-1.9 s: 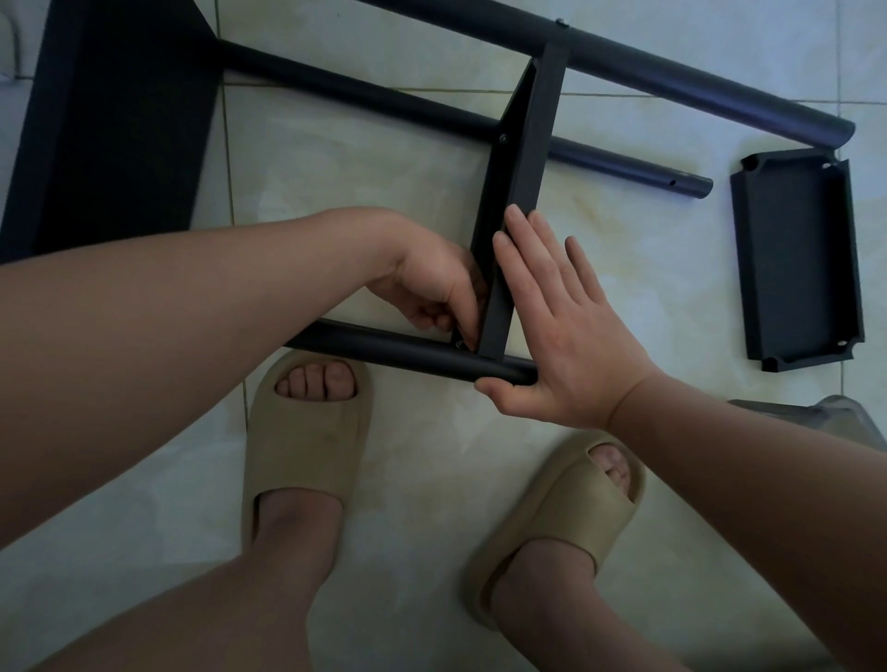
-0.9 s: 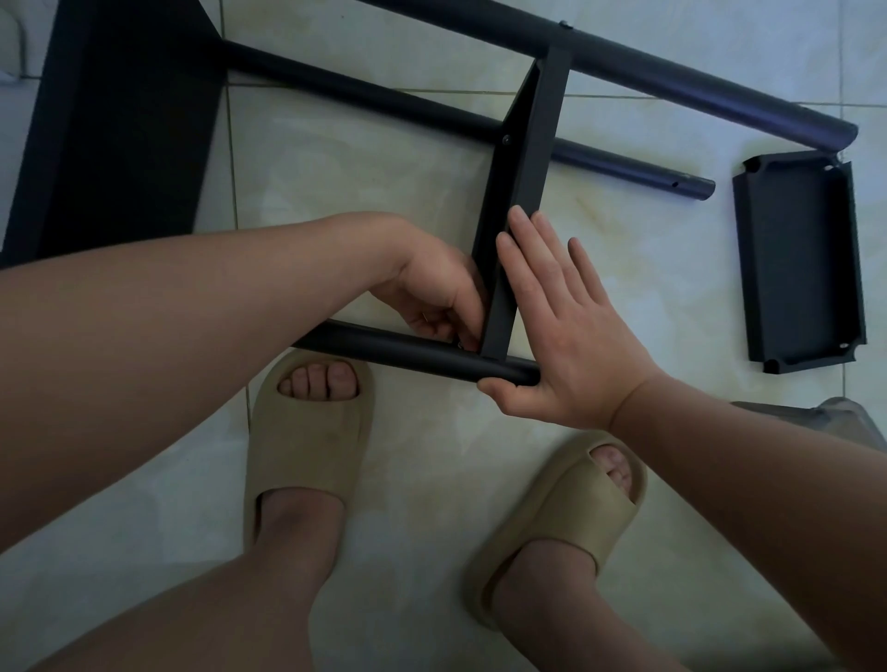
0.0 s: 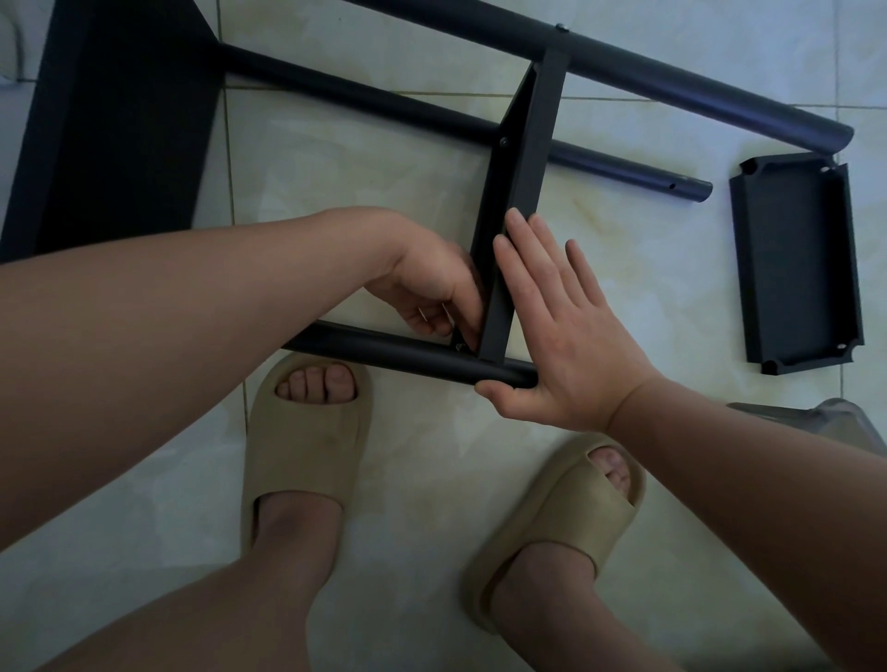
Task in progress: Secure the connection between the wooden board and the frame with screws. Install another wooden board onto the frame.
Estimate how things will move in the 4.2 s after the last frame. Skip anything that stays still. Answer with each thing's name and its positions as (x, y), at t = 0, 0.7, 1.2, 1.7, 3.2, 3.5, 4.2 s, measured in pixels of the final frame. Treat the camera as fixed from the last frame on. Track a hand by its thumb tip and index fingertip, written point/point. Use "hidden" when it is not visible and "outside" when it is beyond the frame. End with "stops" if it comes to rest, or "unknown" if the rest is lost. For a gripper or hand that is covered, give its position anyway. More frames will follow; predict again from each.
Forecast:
black shelf frame with tube legs: (516, 170) (515, 170) (516, 170) (515, 170) (509, 229) (520, 224) hidden
left hand: (471, 340)/(483, 341) (471, 346)/(479, 346) (472, 350)/(480, 351) (474, 349)/(480, 350) (601, 105)/(637, 65) (639, 45)/(686, 11) unknown
right hand: (473, 372)/(505, 238) (475, 372)/(504, 238) (476, 372)/(505, 238) (475, 372)/(504, 238) (558, 368)/(553, 354) (574, 415)/(574, 393) outside

